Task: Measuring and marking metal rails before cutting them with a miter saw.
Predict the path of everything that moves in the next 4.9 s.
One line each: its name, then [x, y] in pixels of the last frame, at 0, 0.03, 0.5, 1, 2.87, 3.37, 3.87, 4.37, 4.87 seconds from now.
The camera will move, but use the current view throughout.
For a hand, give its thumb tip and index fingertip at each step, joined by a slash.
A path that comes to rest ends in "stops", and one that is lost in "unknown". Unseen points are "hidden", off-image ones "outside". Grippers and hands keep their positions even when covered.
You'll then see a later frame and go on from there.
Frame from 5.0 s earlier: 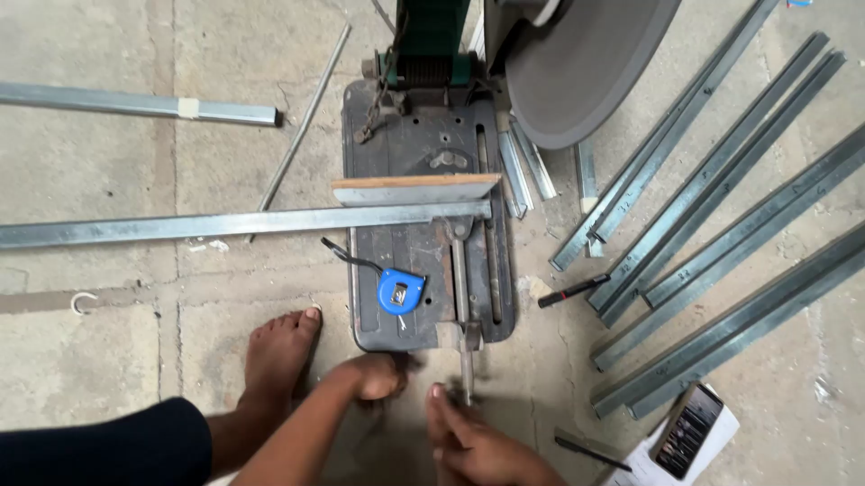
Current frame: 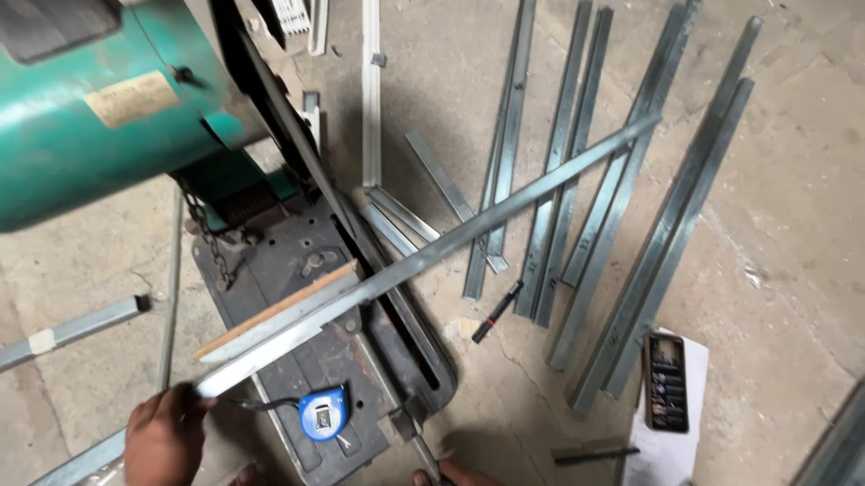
long galvanized metal rail: [392, 277] [393, 279] [371, 292] [376, 295] [347, 311] stops
blue tape measure: [322, 414] [322, 414] [322, 414] [322, 414] outside [57, 437] [208, 412] [221, 409] [217, 412]
saw vise screw with handle: [416, 443] [418, 450] [433, 437] [444, 446] [413, 440] stops
left hand: [209, 401]/[192, 395] [221, 396]/[203, 389] [246, 398]/[230, 396] [244, 405]/[234, 398] unknown
right hand: [434, 485]/[428, 474] [434, 485]/[428, 474] outside outside [745, 237]/[722, 234] [541, 217]/[523, 218] [483, 228]/[481, 247] [488, 230]/[487, 247] [485, 234]/[486, 258]

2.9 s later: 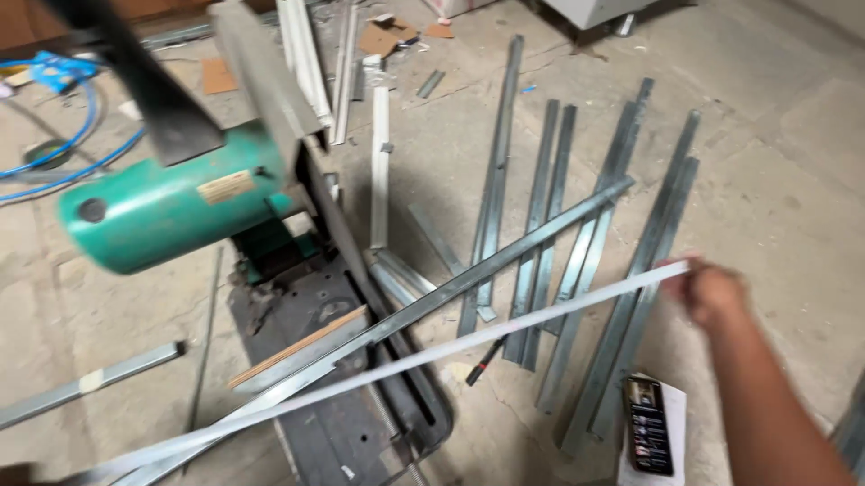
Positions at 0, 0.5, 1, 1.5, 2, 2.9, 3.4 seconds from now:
blue tape measure: [41, 481] [97, 480] [227, 456] [239, 453] [235, 456] outside outside
black marker with red band: [485, 360] [485, 360] [485, 360] [485, 360] [485, 360] [478, 374] [507, 397]
right hand: [687, 267]/[669, 266] [514, 262]/[500, 264] [467, 275]/[466, 292] [472, 277]/[473, 292] [471, 281]/[474, 303] [483, 377]/[474, 363] [501, 405]/[511, 405]

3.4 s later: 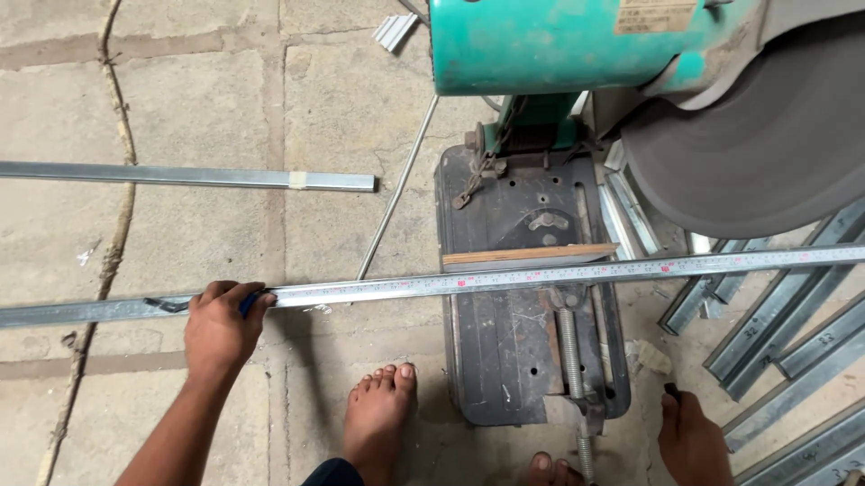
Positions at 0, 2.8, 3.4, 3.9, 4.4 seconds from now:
blue tape measure: [250, 302] [351, 294] [392, 267] [455, 271] [344, 283]
black marker with red band: [672, 393] [795, 257] outside outside outside
left hand: [272, 296]/[261, 286] [328, 288]/[311, 276] [529, 453]/[514, 445] [571, 441]/[561, 443] [482, 367]/[473, 365]
right hand: [665, 398]/[671, 402] [778, 259]/[790, 266] outside outside outside

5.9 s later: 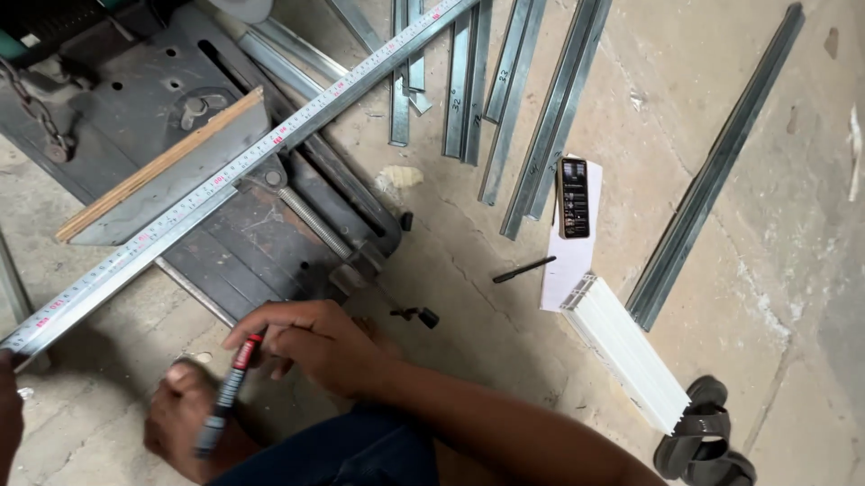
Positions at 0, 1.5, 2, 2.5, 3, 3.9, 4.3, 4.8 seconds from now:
blue tape measure: [8, 355] outside outside outside outside outside outside outside
black marker with red band: [231, 389] [261, 263] [252, 265] [245, 267] [247, 269] [324, 357] [338, 355] [345, 348]
left hand: [37, 366]/[34, 383] outside outside outside outside outside [9, 398]/outside [10, 422]/outside
right hand: [275, 342]/[241, 350] [163, 297]/[164, 291] [160, 308]/[158, 299] [146, 313]/[148, 302] [151, 314]/[153, 301] [233, 416]/[236, 399] [250, 420]/[255, 398] [257, 411]/[259, 392]

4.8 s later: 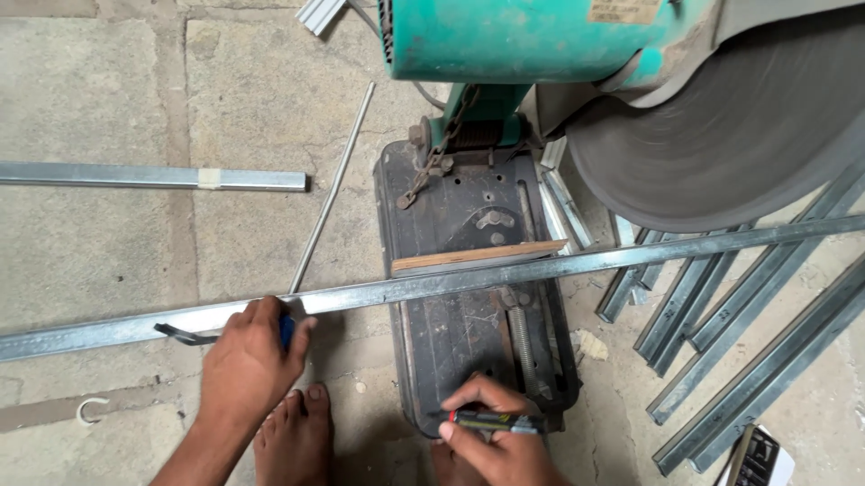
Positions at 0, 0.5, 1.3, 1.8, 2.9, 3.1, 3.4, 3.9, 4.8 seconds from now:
long galvanized metal rail: [419, 286] [419, 286] [419, 286] [419, 286] [419, 286] [419, 286] [419, 286] [409, 285] [439, 287]
blue tape measure: [285, 331] [341, 392] stops
black marker with red band: [493, 421] [557, 443] [538, 423] [463, 376] [437, 419] [398, 418] [367, 374] stops
black marker cap: hidden hidden hidden [368, 338] [386, 366] [385, 376] [355, 355] stops
left hand: [308, 324]/[279, 324] [348, 404]/[347, 364] [384, 410]/[397, 399] [347, 334]/[355, 332] [377, 366]/[383, 358] [370, 367]/[379, 362] [274, 367]/[254, 353] [175, 335]/[169, 299] [321, 323]/[331, 281]
right hand: [446, 427]/[451, 413] [533, 402]/[536, 384] [512, 431]/[508, 403] [435, 354]/[412, 336] [395, 394]/[376, 368] [367, 426]/[389, 338] [515, 394]/[510, 395] [610, 265]/[613, 248] [550, 279]/[541, 251]

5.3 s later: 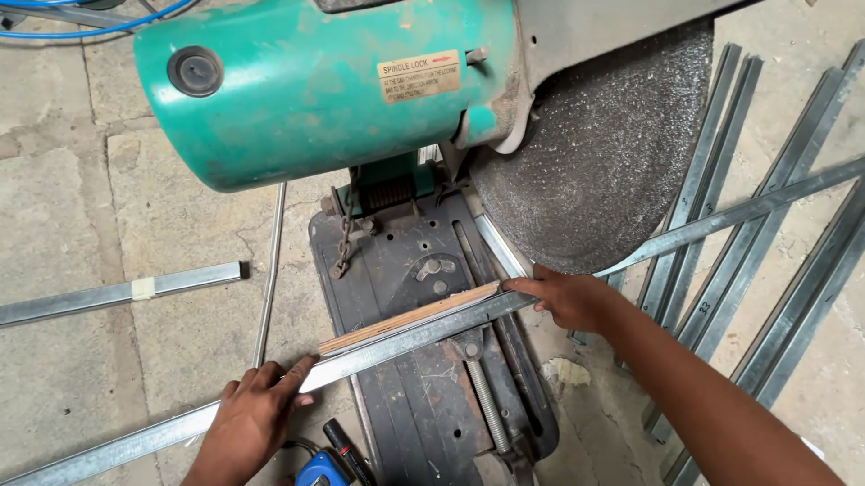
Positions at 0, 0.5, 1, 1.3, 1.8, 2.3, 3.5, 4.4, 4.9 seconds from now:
long galvanized metal rail: [412, 337] [414, 337] [448, 322] [451, 321] [436, 323] [437, 328] [430, 344] [443, 343] [429, 340]
left hand: [308, 400]/[311, 354] [310, 395]/[311, 351] [318, 390]/[316, 354] [322, 388]/[316, 355] [323, 383]/[321, 356] [328, 380]/[325, 354] [338, 386]/[334, 356] stops
right hand: [539, 306]/[506, 285] [533, 311]/[507, 287] [515, 315]/[505, 292] [524, 310]/[503, 291] [484, 368]/[501, 374] [575, 403]/[558, 401] unknown

